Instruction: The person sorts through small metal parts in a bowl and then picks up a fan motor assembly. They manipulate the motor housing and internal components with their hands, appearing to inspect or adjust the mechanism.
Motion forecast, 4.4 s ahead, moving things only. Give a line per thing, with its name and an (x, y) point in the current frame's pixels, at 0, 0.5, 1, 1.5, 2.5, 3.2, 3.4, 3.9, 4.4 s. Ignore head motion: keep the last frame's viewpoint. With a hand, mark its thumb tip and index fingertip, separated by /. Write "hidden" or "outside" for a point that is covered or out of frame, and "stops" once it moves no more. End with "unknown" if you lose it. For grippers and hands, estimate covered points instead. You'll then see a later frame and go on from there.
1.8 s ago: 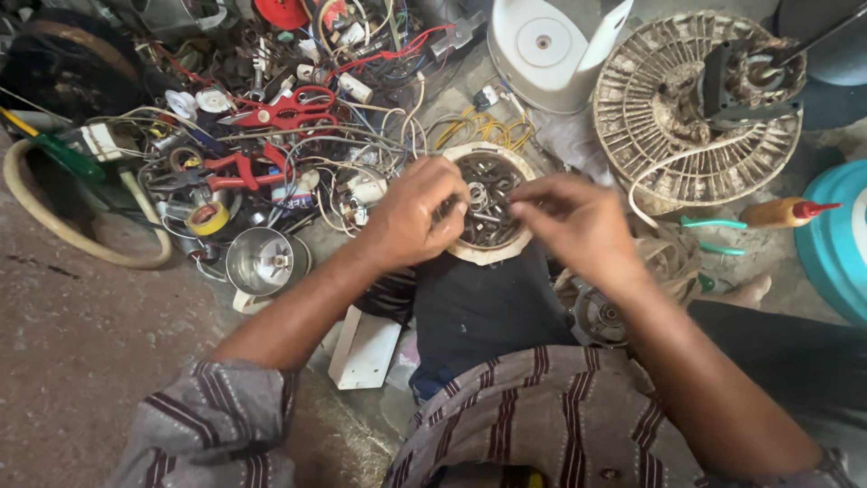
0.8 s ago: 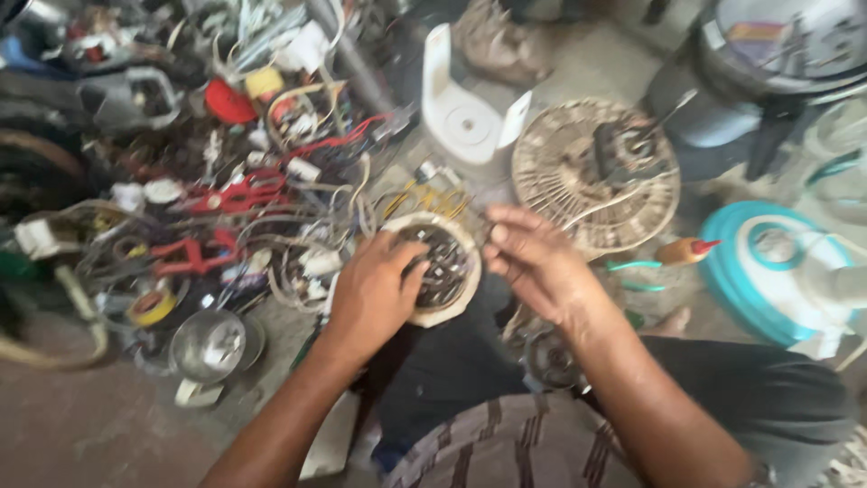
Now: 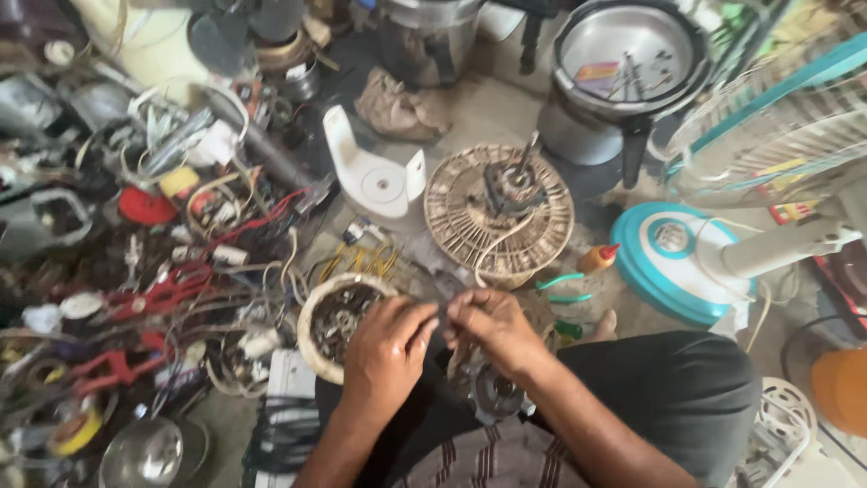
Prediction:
small metal washer: hidden hidden hidden hidden hidden (342, 303) (355, 310) (364, 312) (362, 338)
left hand: (428, 322)/(425, 306) (262, 336)/(254, 322) (273, 319)/(271, 318) (304, 329)/(304, 326) (307, 331)/(306, 329) (326, 320)/(322, 314) (341, 318)/(340, 307) (348, 314)/(355, 311) (341, 318)/(348, 312)
right hand: (458, 307)/(454, 314) (418, 327)/(420, 324) (337, 331)/(327, 323) (368, 360)/(345, 365) (363, 363)/(348, 367) (366, 297)/(358, 292) (375, 301)/(367, 298) (382, 311)/(371, 297) (367, 337)/(372, 325)

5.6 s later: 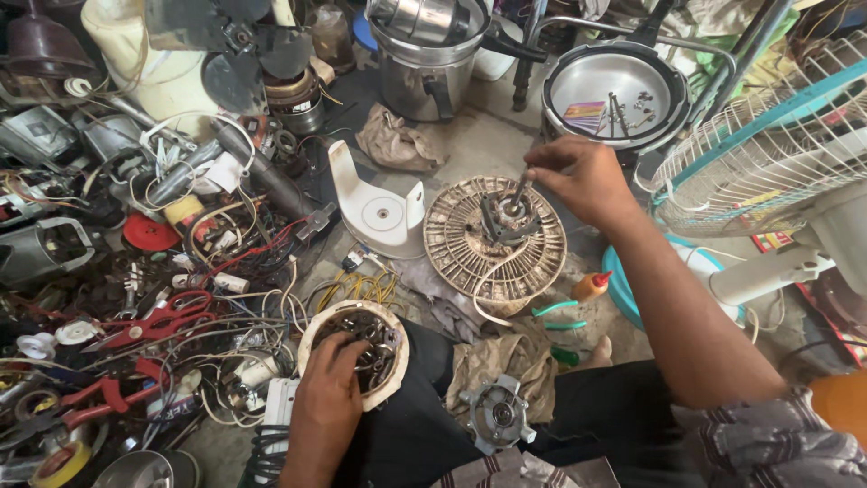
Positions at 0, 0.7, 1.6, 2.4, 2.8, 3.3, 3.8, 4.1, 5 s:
cream round bowl of small metal parts: (355, 352) (350, 358) (339, 352) (228, 386) (217, 360) (226, 352) (103, 466) (119, 482) (130, 468)
silver motor end cover: (499, 413) (499, 413) (499, 413) (499, 413) (499, 413) (499, 413) (499, 413) (499, 413) (519, 417)
left hand: (351, 373)/(361, 341) (298, 357)/(291, 340) (285, 371)/(286, 356) (202, 428)/(205, 420) (187, 403)/(191, 395) (192, 392)/(191, 385) outside outside (514, 391)/(509, 366)
right hand: (530, 175)/(530, 158) (523, 182)/(520, 168) (513, 206)/(512, 190) (581, 318)/(581, 305) (563, 305)/(564, 296) (553, 303)/(556, 294) (532, 305)/(541, 302) (575, 294)/(596, 280) (574, 278)/(591, 267)

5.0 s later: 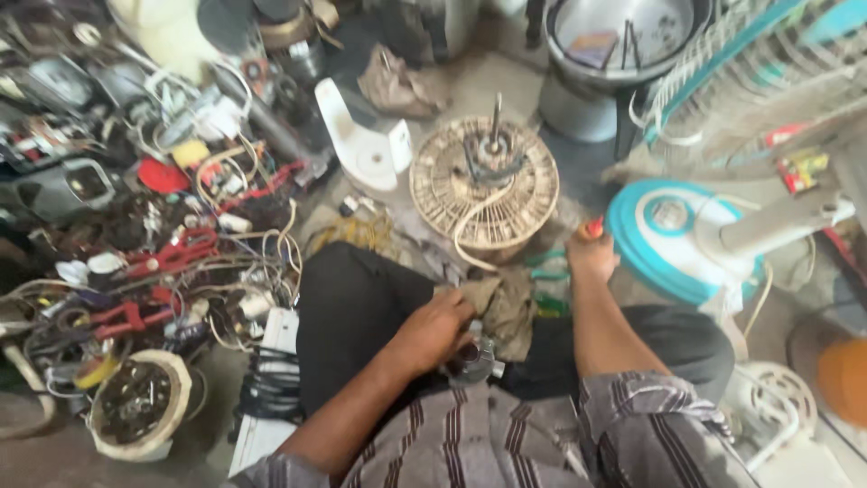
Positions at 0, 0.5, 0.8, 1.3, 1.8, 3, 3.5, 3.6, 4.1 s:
silver motor end cover: (471, 358) (455, 226) (462, 217) (447, 162) (410, 152) (417, 145) (399, 139) (402, 141) (403, 146)
left hand: (474, 336)/(472, 312) (436, 224)/(426, 225) (446, 218)/(437, 219) (434, 176)/(423, 180) (391, 154)/(385, 161) (405, 170)/(403, 167) (393, 160)/(390, 163) stops
right hand: (568, 237)/(588, 227) (533, 258)/(557, 216) (486, 267)/(474, 207) (477, 226)/(455, 181) (498, 179)/(495, 140) (421, 196)/(426, 175) (453, 186)/(450, 144) (457, 177)/(455, 145) (525, 160)/(516, 142)

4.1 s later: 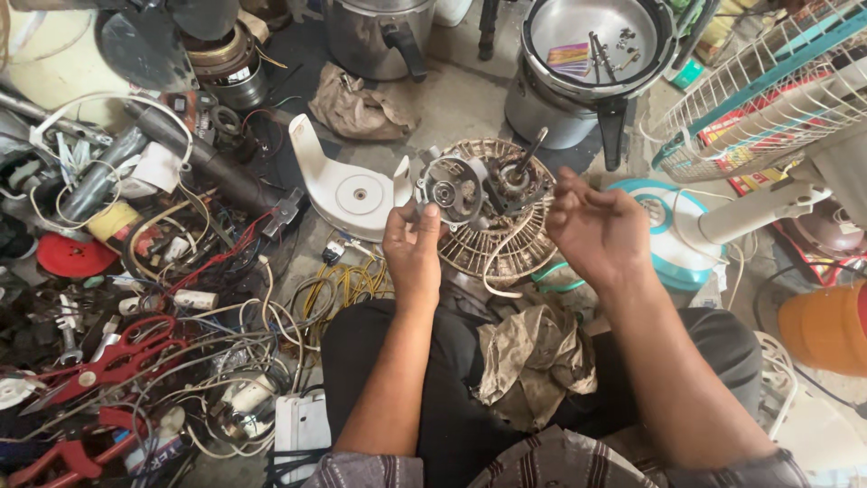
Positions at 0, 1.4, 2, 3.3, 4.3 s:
silver motor end cover: (450, 191) (553, 130) (549, 138) (582, 174) (536, 104)
fan motor with shaft and white cord: (513, 184) (508, 184) (512, 189) (526, 197) (504, 215)
left hand: (432, 209)/(429, 213) (526, 221)/(479, 161) (531, 224)/(482, 167) (543, 222)/(504, 164) (465, 165)/(536, 187)
right hand: (595, 192)/(568, 170) (546, 180)/(563, 79) (561, 189)/(539, 100) (583, 214)/(586, 127) (562, 75)/(532, 71)

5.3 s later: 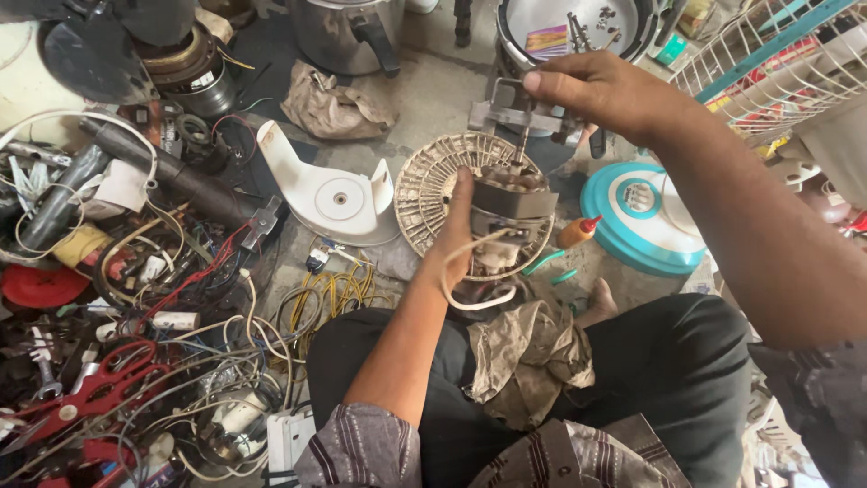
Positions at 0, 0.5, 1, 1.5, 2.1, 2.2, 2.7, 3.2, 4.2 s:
silver motor end cover: (526, 111) (551, 118) (564, 132) (537, 123) (541, 124) (548, 127) (549, 139) (538, 152) (527, 159)
left hand: (461, 173)/(513, 185) (485, 186)/(498, 173) (484, 210)/(504, 168) (467, 209)/(488, 161) (468, 210)/(485, 160) (472, 211)/(484, 160) (477, 212)/(489, 166) stops
right hand: (536, 87)/(538, 90) (584, 128)/(548, 65) (609, 162)/(548, 57) (584, 148)/(534, 61) (582, 174)/(527, 60) (570, 160)/(533, 60) (586, 178)/(519, 93) (572, 190)/(519, 98) (549, 200)/(535, 119)

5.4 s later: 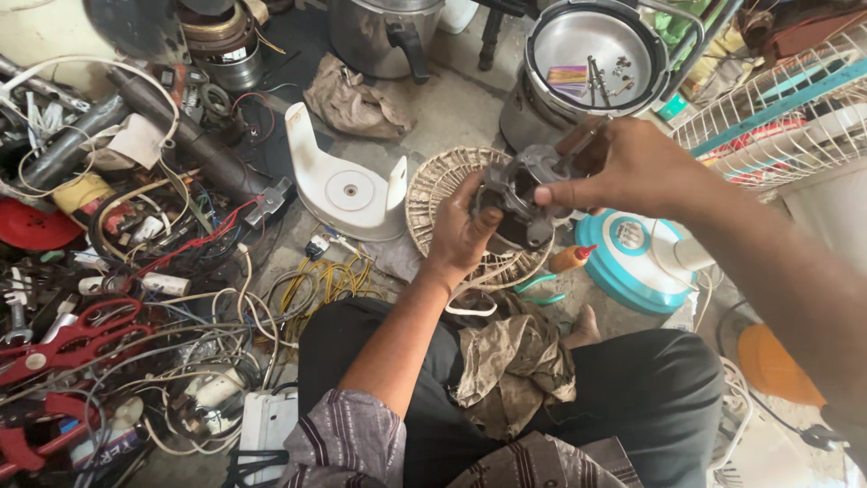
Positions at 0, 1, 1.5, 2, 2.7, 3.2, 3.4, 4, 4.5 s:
silver motor end cover: (532, 182) (533, 180) (546, 177) (545, 188) (553, 190) (550, 206) (548, 210) (554, 221) (546, 208)
fan motor with shaft and white cord: (511, 217) (511, 215) (516, 213) (519, 221) (526, 222) (526, 233) (524, 235) (528, 247) (526, 231)
left hand: (494, 217)/(502, 174) (489, 213)/(501, 175) (491, 218)/(499, 172) (494, 218)/(504, 180) (501, 197)/(522, 206) (502, 199)/(525, 217) (502, 198)/(528, 213) (508, 205)/(532, 229) (503, 185)/(519, 215)
right hand: (548, 201)/(568, 150) (551, 203)/(565, 144) (565, 205)/(568, 145) (571, 223)/(559, 152) (584, 222)/(562, 158) (580, 241)/(555, 172) (574, 242)/(551, 175) (579, 254)/(555, 188) (584, 179)/(535, 176)

